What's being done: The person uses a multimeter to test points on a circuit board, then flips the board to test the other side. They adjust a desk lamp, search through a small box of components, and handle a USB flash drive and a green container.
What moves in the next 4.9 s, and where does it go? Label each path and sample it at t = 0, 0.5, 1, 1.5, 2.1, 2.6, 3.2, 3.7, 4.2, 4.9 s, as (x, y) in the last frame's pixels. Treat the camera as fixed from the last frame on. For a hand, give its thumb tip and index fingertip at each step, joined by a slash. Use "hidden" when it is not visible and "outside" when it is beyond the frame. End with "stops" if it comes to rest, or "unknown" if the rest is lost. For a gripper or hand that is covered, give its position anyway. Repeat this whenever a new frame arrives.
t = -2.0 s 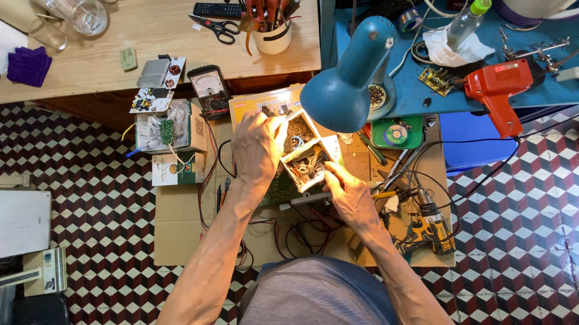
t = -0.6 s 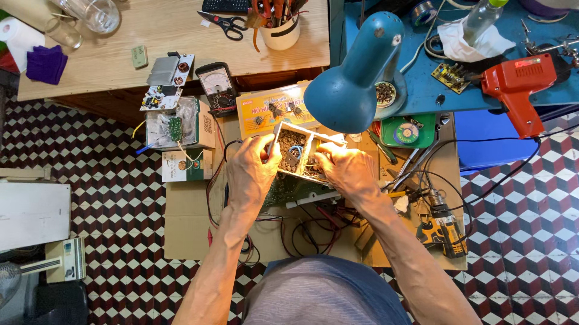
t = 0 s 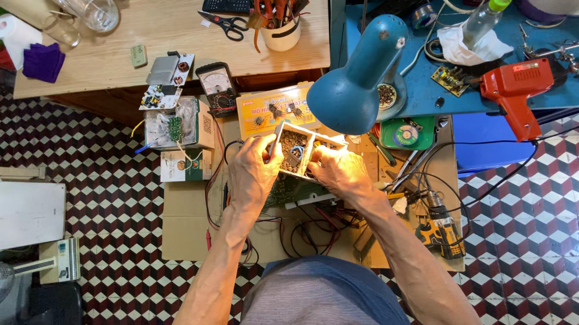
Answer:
left hand: (277, 145)/(273, 137) (275, 149)/(272, 141) (300, 167)/(296, 154) (305, 171)/(298, 178) (311, 150)/(299, 165) (319, 169)/(313, 169) (322, 155)/(316, 152) (317, 157)/(311, 156) (316, 166)/(298, 169) (316, 157)/(312, 150)
right hand: (310, 161)/(312, 160) (331, 157)/(327, 162) (341, 157)/(338, 165) (350, 160)/(344, 160) (346, 158)/(340, 158) (346, 159)/(340, 158) (344, 159)/(340, 158) (346, 160)/(340, 157) (345, 158)/(340, 156) (328, 177)/(315, 160)

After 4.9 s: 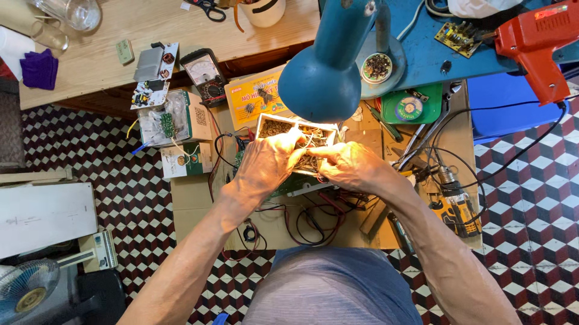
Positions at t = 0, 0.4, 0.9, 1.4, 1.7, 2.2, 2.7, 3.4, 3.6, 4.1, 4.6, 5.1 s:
left hand: (302, 150)/(297, 143) (304, 158)/(295, 146) (302, 149)/(296, 145) (304, 149)/(298, 144) (300, 149)/(301, 134) (245, 158)/(239, 137) (259, 149)/(258, 142) (260, 151)/(265, 141) (259, 151)/(262, 138) (262, 153)/(263, 138) stops
right hand: (320, 167)/(306, 150) (324, 162)/(310, 139) (338, 162)/(315, 144) (328, 166)/(310, 144) (333, 162)/(320, 158) (307, 158)/(308, 153) (313, 149)/(312, 143) (311, 143)/(306, 125) (312, 155)/(302, 141) (325, 146)/(323, 140) (320, 164)/(313, 145) (310, 143)/(312, 138)

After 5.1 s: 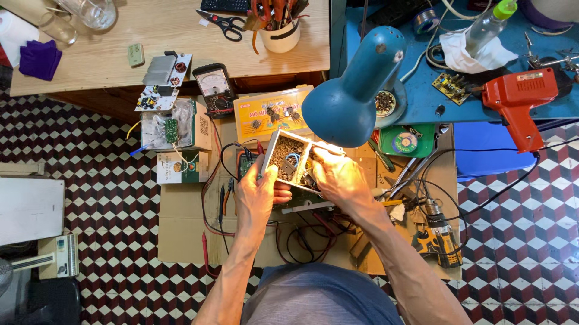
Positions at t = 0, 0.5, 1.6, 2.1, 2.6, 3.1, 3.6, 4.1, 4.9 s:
white two-compartment parts box: (303, 162) (304, 163) (304, 165) (303, 166) (306, 163) (314, 162) (326, 166) (195, 243) (183, 224)
left hand: (272, 169)/(273, 155) (274, 170)/(272, 154) (274, 172)/(270, 156) (272, 172)/(272, 158) (276, 171)/(273, 153) (276, 168)/(280, 176) (285, 187)/(267, 163) (152, 267)/(156, 251) (162, 213)/(158, 197)
right hand: (316, 165)/(318, 160) (329, 181)/(334, 171) (314, 195)/(322, 171) (305, 203)/(318, 174) (312, 175)/(314, 154) (348, 179)/(349, 167) (353, 190)/(360, 194) (212, 262)/(220, 256) (240, 268)/(241, 249)

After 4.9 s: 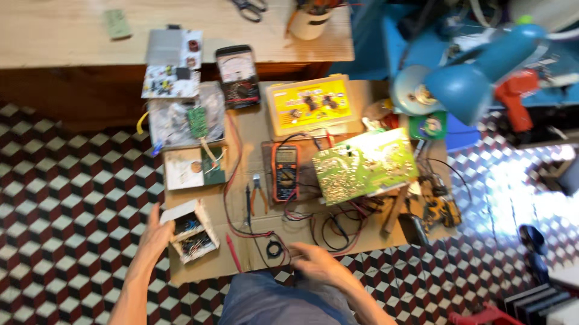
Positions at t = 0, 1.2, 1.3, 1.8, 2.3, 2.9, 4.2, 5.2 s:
white two-compartment parts box: (191, 231) (210, 225) stops
large green circuit board: (365, 166) (365, 166) (365, 166) (390, 161) (385, 160) (357, 204) (187, 97) (199, 96)
black power cord: (288, 140) (288, 140) (288, 140) (288, 140) (288, 140) (288, 140) (288, 140) (277, 164)
left hand: (171, 220)/(156, 202) (337, 199)/(328, 192) (335, 200)/(325, 191) (342, 197)/(335, 185) (328, 184)/(327, 169) (292, 251)/(289, 228) (127, 135)/(132, 118) (298, 173)/(300, 181)
right hand: (296, 263)/(288, 244) (498, 192)/(482, 192) (487, 192)/(475, 188) (452, 165)/(447, 153) (437, 152)/(429, 144) (422, 180)/(413, 168) (251, 85)/(245, 80) (345, 223)/(348, 201)

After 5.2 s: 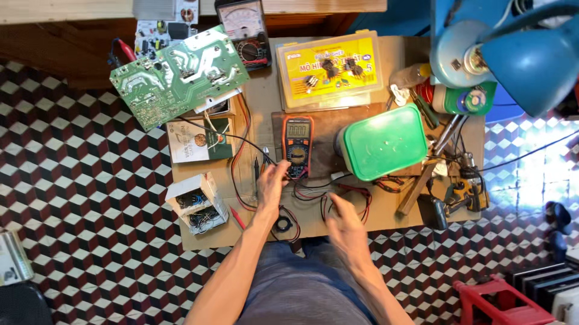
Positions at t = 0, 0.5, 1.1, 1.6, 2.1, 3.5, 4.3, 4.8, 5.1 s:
black power cord: (262, 153) (321, 203) (325, 138) outside outside stops
left hand: (285, 163)/(287, 169) (209, 144)/(219, 146) (152, 113)/(173, 103) (146, 190)/(164, 181) (226, 210)/(217, 197) (411, 190)/(448, 201) (501, 252)/(496, 245) (534, 243)/(527, 256) (540, 212)/(532, 217)
right hand: (329, 216)/(332, 193) (444, 207)/(440, 209) (499, 119)/(467, 134) outside (297, 201)/(293, 191) (384, 207)/(385, 188) (484, 264)/(479, 250) (578, 283)/(560, 269) outside/(569, 220)

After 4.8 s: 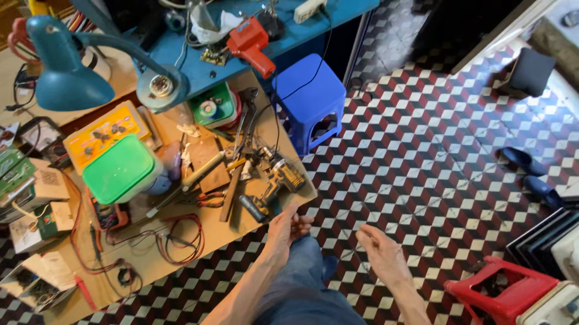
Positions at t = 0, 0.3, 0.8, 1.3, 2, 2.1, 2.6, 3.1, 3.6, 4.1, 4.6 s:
small clear hinged plastic case: hidden outside outside outside outside outside (272, 192) (224, 233) (147, 180) (133, 150) (110, 139)
left hand: (292, 205)/(295, 221) (305, 174)/(310, 181) (324, 89)/(329, 94) (340, 15)/(337, 24) (342, 75)/(341, 74) (327, 76)/(320, 75) (246, 216)/(258, 181) (184, 263)/(223, 232) (86, 223)/(122, 204) (103, 174)/(111, 168) (80, 172)/(91, 175)
right hand: (360, 235)/(362, 227) (342, 173)/(338, 173) (339, 17)/(344, 13) outside outside outside (300, 208)/(240, 180) (195, 228)/(191, 220) (119, 138)/(122, 136) (106, 115)/(113, 111) (85, 172)/(72, 140)

